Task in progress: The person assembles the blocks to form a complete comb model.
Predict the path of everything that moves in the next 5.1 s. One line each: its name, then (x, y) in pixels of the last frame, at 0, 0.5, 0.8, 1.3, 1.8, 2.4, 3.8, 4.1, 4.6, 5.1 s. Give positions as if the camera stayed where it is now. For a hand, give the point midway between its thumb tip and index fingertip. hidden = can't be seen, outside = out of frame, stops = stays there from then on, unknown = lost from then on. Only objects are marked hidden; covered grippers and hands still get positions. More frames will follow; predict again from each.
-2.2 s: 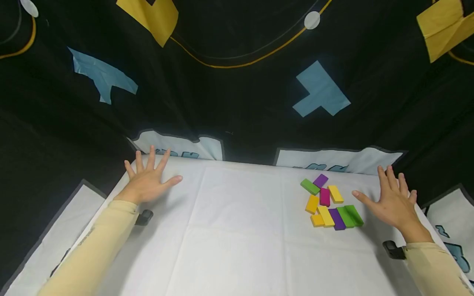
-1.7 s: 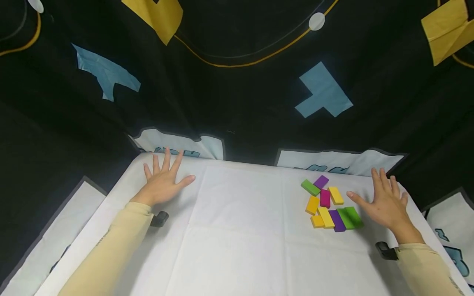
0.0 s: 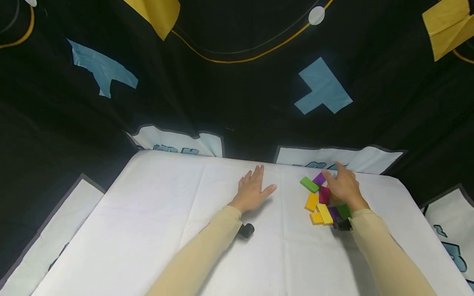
green rectangular block: (310, 184) (310, 184) (310, 184) (310, 184) (310, 184) (304, 184) hidden hidden (273, 185) (258, 186)
left hand: (262, 174) (285, 183) (291, 184) (300, 187) (304, 191) (296, 188) (286, 191) (279, 191) (269, 192) (256, 191)
right hand: (324, 167) (318, 170) (318, 172) (314, 175) (313, 177) stops

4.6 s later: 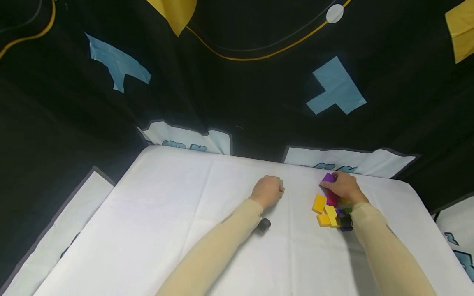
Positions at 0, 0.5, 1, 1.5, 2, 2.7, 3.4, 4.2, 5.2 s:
green rectangular block: (281, 184) (266, 185) (261, 186) stops
purple rectangular block: (328, 179) (327, 179) (326, 179) (322, 175) (310, 166) (290, 167) (276, 171) (269, 172) (265, 172)
left hand: (276, 191) (263, 190) (257, 186) stops
right hand: (321, 180) (320, 180) (319, 179) (315, 173) (303, 165) (284, 166) (269, 170) (263, 170) (260, 169)

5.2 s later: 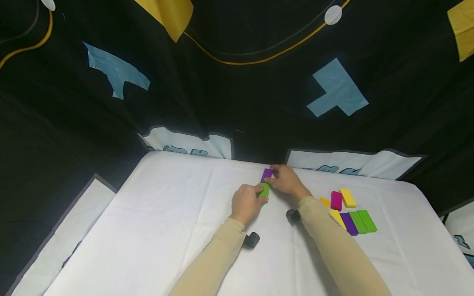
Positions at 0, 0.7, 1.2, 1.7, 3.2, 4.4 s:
right hand: (262, 172) (263, 173) (262, 174) (262, 173) (264, 171) (315, 200)

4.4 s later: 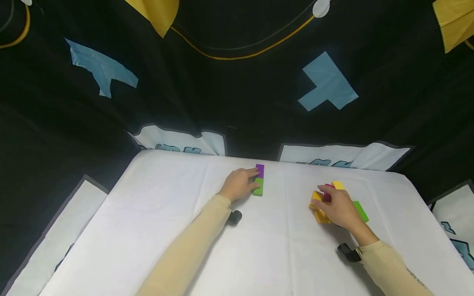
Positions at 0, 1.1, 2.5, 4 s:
orange-yellow rectangular block: (315, 199) (312, 200) (302, 199) (267, 204)
right hand: (308, 194) (304, 200) (295, 199) (260, 205)

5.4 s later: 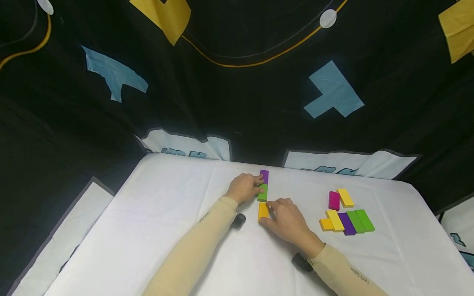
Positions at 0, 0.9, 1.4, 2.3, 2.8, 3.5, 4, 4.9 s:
right hand: (258, 212) (256, 211) (256, 210) (256, 210) (266, 201) (304, 202) (322, 214) (321, 224)

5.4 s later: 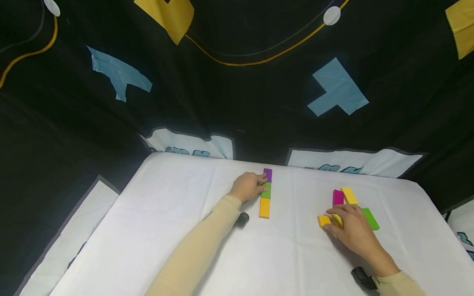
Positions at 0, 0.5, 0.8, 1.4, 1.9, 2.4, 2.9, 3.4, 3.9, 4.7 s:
orange-yellow rectangular block: (325, 220) (323, 221) (324, 221) (319, 218) (306, 219) (291, 222) (279, 226) (269, 226) (266, 227) (265, 228)
right hand: (319, 219) (316, 222) (315, 221) (309, 219) (295, 219) (281, 222) (269, 226) (260, 227) (258, 227) (262, 229)

